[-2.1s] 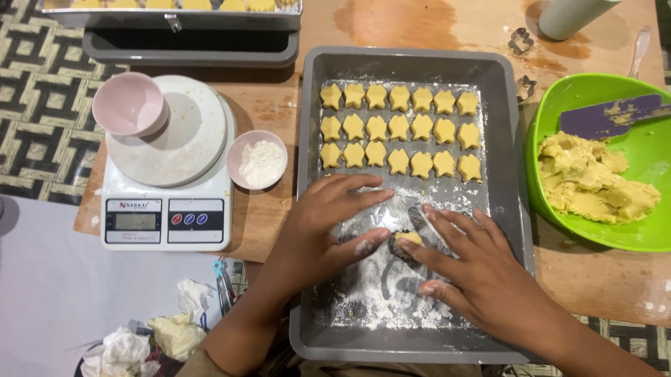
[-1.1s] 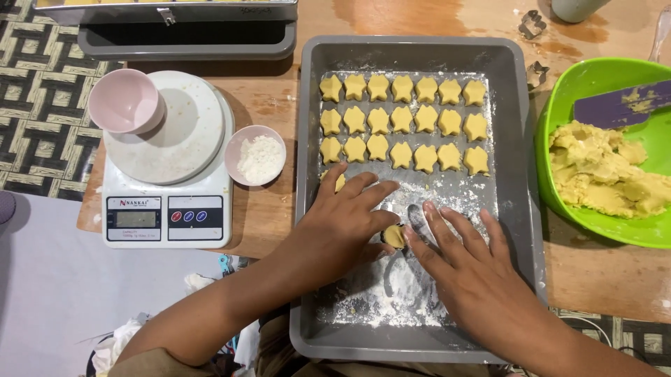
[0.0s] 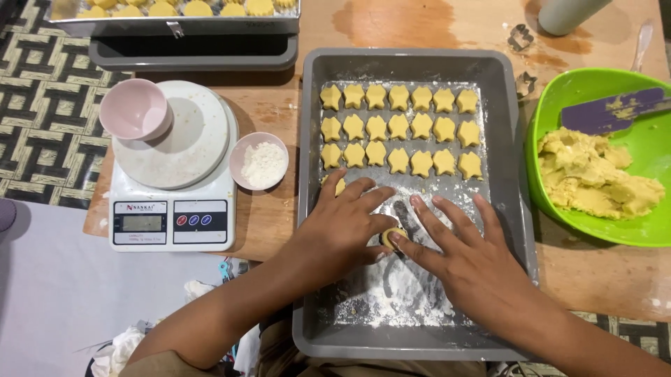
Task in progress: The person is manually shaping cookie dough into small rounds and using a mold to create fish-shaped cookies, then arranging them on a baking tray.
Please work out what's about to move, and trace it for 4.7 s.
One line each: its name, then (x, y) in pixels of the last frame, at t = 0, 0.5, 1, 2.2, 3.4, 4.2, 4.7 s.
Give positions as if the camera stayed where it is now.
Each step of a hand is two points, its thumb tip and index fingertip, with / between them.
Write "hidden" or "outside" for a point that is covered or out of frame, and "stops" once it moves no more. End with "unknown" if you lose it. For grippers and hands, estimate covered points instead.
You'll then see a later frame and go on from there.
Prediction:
left hand: (381, 254)/(389, 225) (387, 261)/(387, 215) (386, 259)/(375, 214) (385, 258)/(383, 227) (384, 259)/(385, 226) stops
right hand: (450, 268)/(398, 234) (454, 247)/(403, 225) (446, 244)/(399, 229) (473, 275)/(409, 234) (453, 272)/(400, 237) (452, 265)/(402, 233) (457, 262)/(409, 223)

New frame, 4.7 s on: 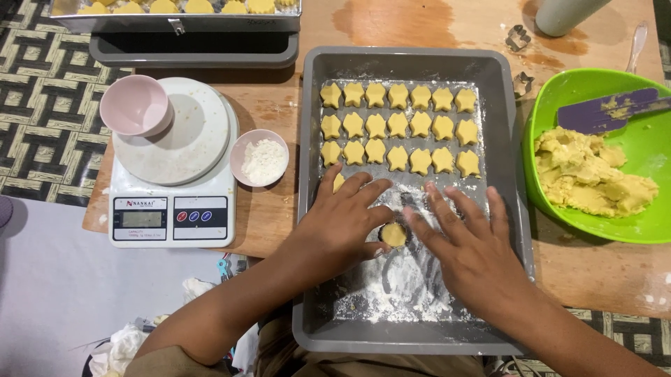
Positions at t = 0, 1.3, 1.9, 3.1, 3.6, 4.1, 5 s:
fluted round metal cookie cutter: (392, 235) (390, 234) (392, 232) (391, 234) (391, 234) (392, 234) (403, 220)
round piece of yellow cookie dough: (393, 235) (390, 234) (392, 231) (391, 234) (391, 234) (392, 235) (403, 220)
left hand: (380, 250)/(386, 219) (379, 248)/(378, 220) (379, 245)/(377, 221) (379, 247)/(380, 221) (380, 248)/(380, 220) (379, 249)/(384, 217) (350, 213)/(374, 194)
right hand: (454, 254)/(406, 215) (438, 261)/(396, 223) (427, 266)/(390, 234) (452, 254)/(394, 227) (451, 256)/(398, 225) (451, 254)/(401, 223) (404, 258)/(389, 231)

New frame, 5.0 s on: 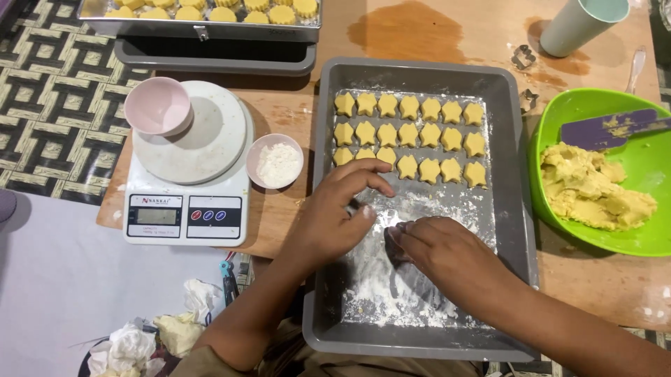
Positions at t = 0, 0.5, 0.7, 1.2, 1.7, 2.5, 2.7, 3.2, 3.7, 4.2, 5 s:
fluted round metal cookie cutter: (412, 227) (419, 220) (423, 220) (398, 238) (395, 239) (428, 229) (446, 225) (409, 233) (410, 225) (406, 231) (407, 235)
round piece of yellow cookie dough: (412, 226) (419, 219) (423, 219) (398, 237) (395, 239) (428, 229) (445, 225) (410, 233) (410, 225) (406, 230) (407, 233)
left hand: (363, 216)/(387, 199) (363, 212)/(388, 196) (359, 215)/(385, 197) (357, 218)/(386, 200) (364, 217)/(389, 199) (364, 220)/(389, 201) (365, 217)/(391, 200) (395, 256)/(414, 203) (396, 259)/(413, 202) (410, 261)/(425, 203) (396, 262)/(419, 214)
right hand: (412, 263)/(398, 237) (438, 208)/(414, 195) (442, 220)/(417, 201) (418, 236)/(407, 206) (404, 259)/(392, 225) (438, 245)/(439, 210) (438, 248)/(452, 191) (410, 255)/(425, 184) (406, 254)/(429, 179) (429, 228)/(418, 177) (403, 243)/(397, 179)

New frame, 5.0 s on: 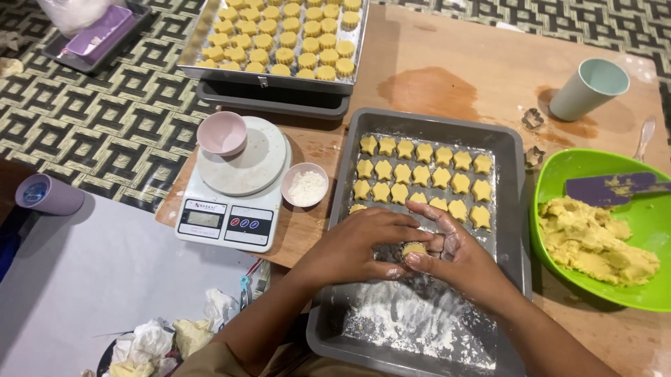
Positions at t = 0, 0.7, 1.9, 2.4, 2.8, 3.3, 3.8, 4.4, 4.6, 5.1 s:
fluted round metal cookie cutter: (414, 254) (413, 254) (411, 256) (410, 256) (408, 258) (410, 257) (411, 255) (424, 237) (425, 240) (428, 244)
round piece of yellow cookie dough: (414, 252) (413, 254) (411, 255) (410, 256) (408, 258) (410, 257) (411, 255) (424, 237) (425, 240) (428, 244)
left hand: (402, 278)/(426, 236) (408, 281)/(423, 237) (411, 284)/(419, 242) (408, 282)/(421, 244) (404, 282)/(421, 242) (407, 283)/(422, 242) (413, 277)/(427, 235) (424, 258)/(442, 220) (421, 260)/(443, 224) (421, 267)/(441, 227)
right hand: (410, 260)/(410, 205) (426, 247)/(418, 208) (444, 262)/(427, 245) (456, 249)/(440, 234) (466, 252)/(447, 235) (457, 259)/(440, 241) (449, 251)/(433, 226) (438, 238)/(431, 189) (433, 242)/(430, 187) (434, 242)/(429, 192)

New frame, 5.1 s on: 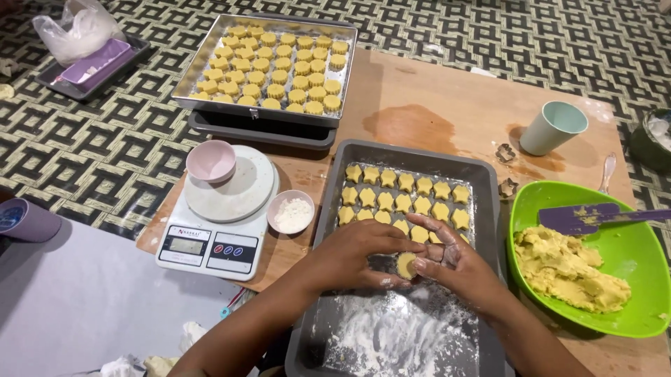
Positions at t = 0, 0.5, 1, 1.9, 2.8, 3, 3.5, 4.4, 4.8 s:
left hand: (402, 289)/(420, 249) (401, 293)/(420, 250) (396, 292)/(412, 248) (401, 290)/(415, 256) (397, 294)/(416, 259) (397, 294)/(417, 260) (396, 298)/(415, 263) (400, 296)/(416, 257) (403, 292)/(415, 252)
right hand: (414, 264)/(409, 215) (418, 269)/(409, 215) (423, 270)/(410, 213) (419, 261)/(413, 206) (426, 264)/(411, 211) (425, 266)/(409, 210) (429, 273)/(406, 212) (429, 271)/(409, 211) (432, 267)/(410, 211)

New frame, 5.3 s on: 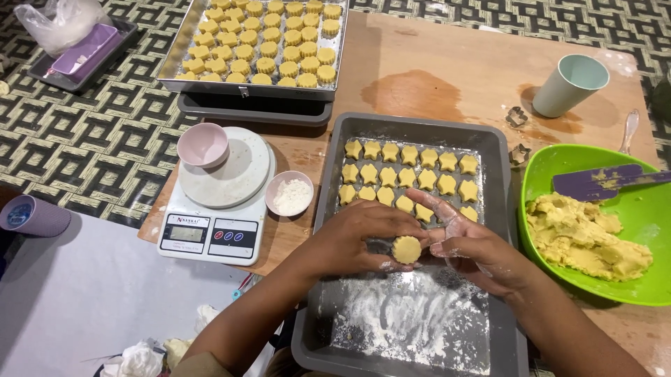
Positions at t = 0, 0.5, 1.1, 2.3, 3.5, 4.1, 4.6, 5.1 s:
fluted round metal cookie cutter: (406, 250) (407, 253) (407, 249) (404, 245) (327, 228) (321, 240) stops
round piece of yellow cookie dough: (406, 249) (407, 252) (407, 248) (412, 241) (427, 237) (400, 232) (373, 232) (371, 229)
left hand: (404, 276)/(421, 237) (402, 276)/(421, 239) (405, 278)/(422, 235) (395, 259)/(416, 229) (346, 245)/(331, 202) (337, 255)/(323, 218) (340, 251)/(323, 217) (336, 257)/(322, 218)
right hand: (440, 252)/(415, 193) (443, 246)/(418, 188) (433, 253)/(411, 194) (411, 256)/(402, 200) (418, 250)/(408, 206) (396, 245)/(375, 210) (371, 236)/(362, 195) (385, 233)/(367, 185)

